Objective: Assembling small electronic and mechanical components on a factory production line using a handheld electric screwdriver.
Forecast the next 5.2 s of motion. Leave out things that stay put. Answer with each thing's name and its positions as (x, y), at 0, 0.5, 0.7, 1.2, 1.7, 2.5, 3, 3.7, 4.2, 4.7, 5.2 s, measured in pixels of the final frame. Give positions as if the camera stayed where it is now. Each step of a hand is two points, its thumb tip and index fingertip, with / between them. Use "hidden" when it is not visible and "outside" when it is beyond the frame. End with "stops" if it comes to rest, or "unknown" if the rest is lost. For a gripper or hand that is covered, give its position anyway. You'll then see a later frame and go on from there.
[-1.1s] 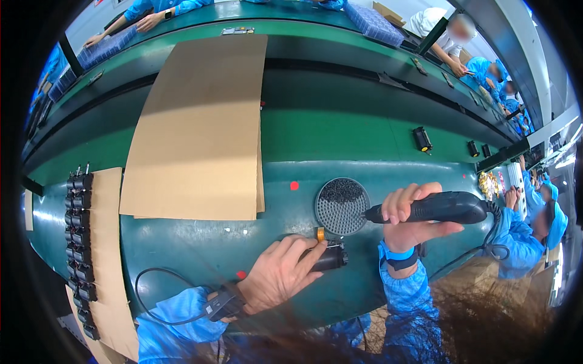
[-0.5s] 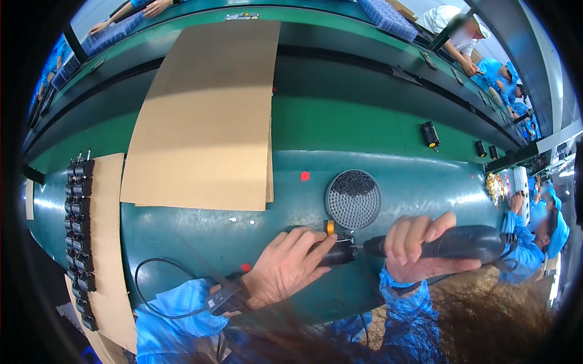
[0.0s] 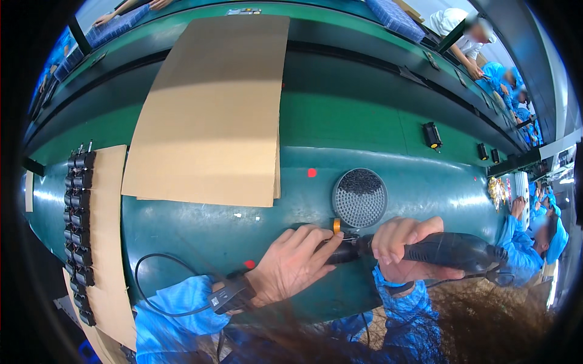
black electric screwdriver: (430, 250) (425, 245) (425, 250) (444, 209) (434, 199) (418, 255) (404, 258) (456, 229) (463, 216) hidden hidden
black cylindrical component with yellow cap: (338, 250) (339, 249) (340, 251) (341, 249) (340, 249) (335, 251) (332, 252) (335, 249) (251, 260) (91, 312) (87, 296)
left hand: (328, 270)/(338, 237) (329, 269)/(339, 237) (328, 270)/(339, 236) (327, 270)/(339, 238) (326, 270)/(338, 237) (327, 270)/(327, 230) (328, 270)/(328, 230) (328, 267)/(333, 230) (252, 283)/(262, 258) (108, 309)/(80, 294) (98, 293)/(76, 283)
right hand: (464, 285)/(417, 239) (455, 282)/(403, 236) (450, 285)/(399, 238) (477, 241)/(434, 193) (466, 225)/(418, 183) (453, 292)/(397, 244) (435, 301)/(376, 246) (487, 257)/(446, 218) (483, 233)/(453, 202) (479, 224)/(449, 196) (482, 222)/(452, 196)

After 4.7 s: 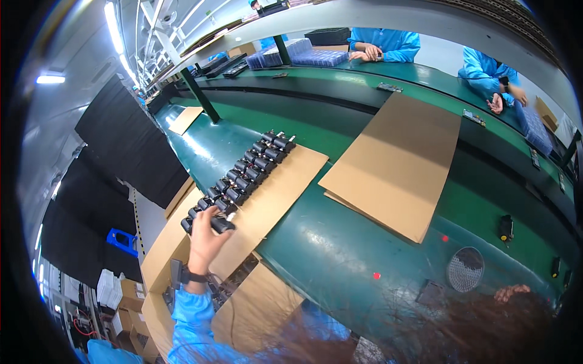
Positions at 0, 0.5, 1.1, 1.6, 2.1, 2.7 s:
black cylindrical component with yellow cap: (220, 224) (217, 216) (226, 214) stops
black cylindrical component with yellow cap: (506, 227) (506, 227) (506, 227) (483, 225) (438, 293) (436, 290)
left hand: (232, 235)/(219, 209) (226, 223)/(214, 202) (472, 237)/(492, 225) (467, 234)/(481, 217) (420, 304)/(439, 284) (416, 307)/(437, 282)
right hand: (526, 318)/(516, 290) (528, 318)/(519, 291) (522, 306)/(507, 283) (523, 307)/(508, 284) (522, 310)/(509, 287) (522, 308)/(509, 271)

